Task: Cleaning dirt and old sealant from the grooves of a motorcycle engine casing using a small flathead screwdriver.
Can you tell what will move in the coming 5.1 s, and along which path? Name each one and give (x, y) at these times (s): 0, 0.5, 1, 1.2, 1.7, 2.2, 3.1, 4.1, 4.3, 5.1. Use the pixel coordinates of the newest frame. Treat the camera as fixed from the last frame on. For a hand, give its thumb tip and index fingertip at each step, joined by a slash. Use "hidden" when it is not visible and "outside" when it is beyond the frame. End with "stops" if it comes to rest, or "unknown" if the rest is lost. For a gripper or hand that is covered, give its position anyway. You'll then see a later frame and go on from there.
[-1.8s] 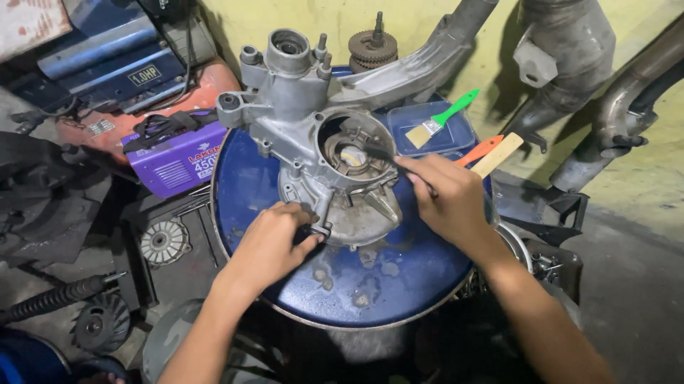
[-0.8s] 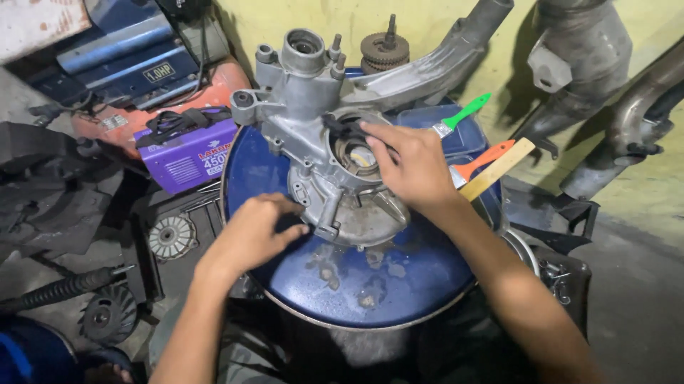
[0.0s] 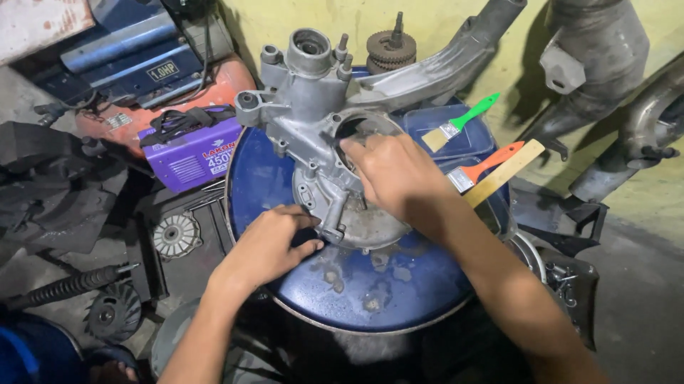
small black scrubbing brush: (346, 144) (341, 139) (344, 138) (349, 164) (349, 138) (363, 141) (358, 127) (367, 125) (361, 128) (358, 137)
right hand: (357, 158)/(342, 146) (358, 157)/(347, 145) (364, 163)/(351, 142) (367, 170)/(358, 166) (366, 153)/(358, 146) (374, 150)/(375, 152) (373, 138)/(364, 133) (374, 132)/(374, 121) (370, 135)/(371, 128) (376, 146)/(368, 146)

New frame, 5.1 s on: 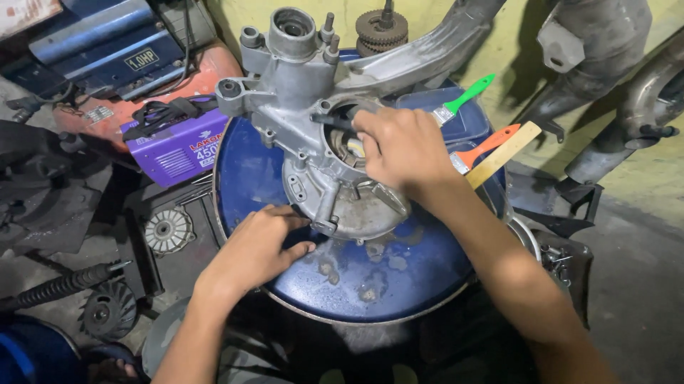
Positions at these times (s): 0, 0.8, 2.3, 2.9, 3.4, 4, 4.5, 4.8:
small black scrubbing brush: (347, 125) (343, 107) (335, 109) (329, 116) (360, 98) (343, 116) (351, 160) (323, 176)
right hand: (366, 133)/(358, 134) (366, 119)/(360, 116) (356, 139)/(340, 115) (354, 132)/(342, 124) (375, 112)/(368, 104) (359, 129)/(359, 126) (376, 167)/(369, 164) (349, 190)/(333, 185)

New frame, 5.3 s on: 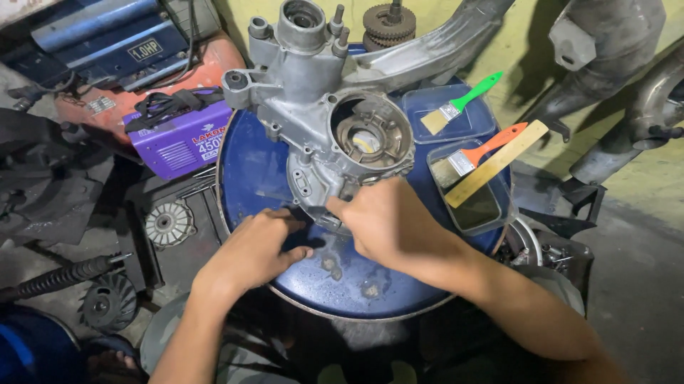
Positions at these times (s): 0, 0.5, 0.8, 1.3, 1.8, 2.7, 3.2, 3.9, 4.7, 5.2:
small black scrubbing brush: (328, 212) (328, 211) (332, 180) (358, 181) (447, 165) (437, 156) (459, 142) (407, 73) (423, 88) (416, 103)
silver motorcycle engine casing: (333, 121) (333, 121) (333, 121) (333, 121) (333, 121) (333, 121) (334, 121) (334, 124) (334, 104) (331, 124)
left hand: (307, 252)/(306, 229) (308, 254)/(307, 231) (312, 255)/(307, 233) (308, 255)/(303, 232) (316, 227)/(313, 216) (339, 230)/(320, 206) (340, 229)/(326, 204) (338, 226)/(325, 202) (308, 201)/(300, 182) (306, 228)/(300, 202)
right hand: (360, 214)/(338, 206) (369, 236)/(343, 215) (362, 197)/(335, 182) (375, 180)/(358, 175) (455, 169)/(451, 169) (438, 159)/(459, 174) (459, 141)/(477, 165) (417, 87)/(420, 78) (443, 98)/(444, 97) (431, 106)/(438, 111)

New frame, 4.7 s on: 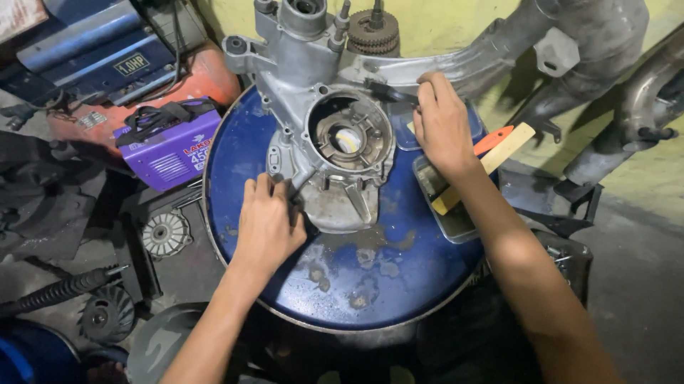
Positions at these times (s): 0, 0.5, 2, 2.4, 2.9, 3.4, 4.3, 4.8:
small black scrubbing brush: (404, 96) (398, 112) (502, 219) (503, 221) (515, 196) (511, 193) (338, 235) (349, 247)
silver motorcycle engine casing: (315, 115) (313, 135) (323, 154) stops
left hand: (293, 213)/(284, 194) (292, 240)/(285, 214) (310, 265)/(298, 241) (305, 260)/(299, 238) (313, 263)/(299, 234) (306, 263)/(301, 233) (291, 245)/(286, 240) (294, 251)/(287, 249)
right hand: (425, 105)/(426, 105) (413, 114)/(420, 119) (507, 224)/(500, 218) (512, 229)/(511, 222) (526, 203)/(525, 190) (529, 202)/(522, 192) (355, 259)/(345, 255) (361, 260)/(351, 259)

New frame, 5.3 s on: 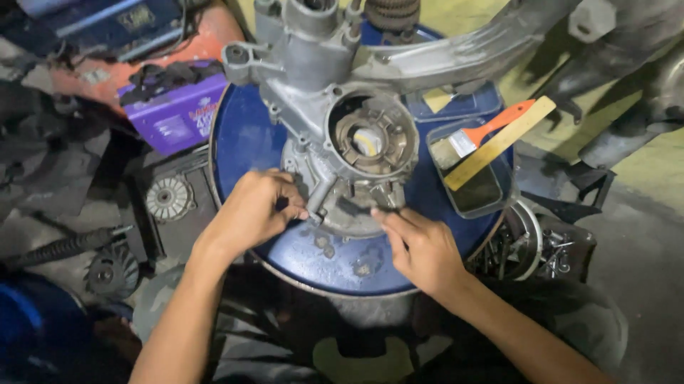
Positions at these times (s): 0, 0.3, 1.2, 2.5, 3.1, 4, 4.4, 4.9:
small black scrubbing brush: (369, 212) (374, 221) (374, 211) (370, 229) (378, 225) (358, 208) (362, 218) (375, 222)
right hand: (383, 225)/(379, 228) (389, 232)/(383, 234) (386, 221)/(383, 226) (388, 241)/(384, 247) (398, 237)/(388, 236) (383, 228)/(368, 222) (390, 232)/(373, 224) (396, 232)/(388, 234)

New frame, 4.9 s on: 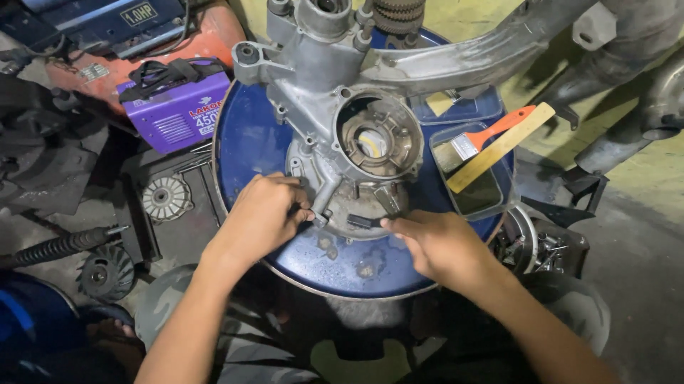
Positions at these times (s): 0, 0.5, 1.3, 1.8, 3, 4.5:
small black scrubbing brush: (379, 223) (380, 231) (362, 213) (374, 224) (363, 216) (369, 230)
right hand: (400, 233)/(392, 235) (403, 238)/(400, 243) (386, 228)/(371, 222) (397, 235)/(387, 235) (388, 234)/(374, 228) (392, 248)/(380, 238)

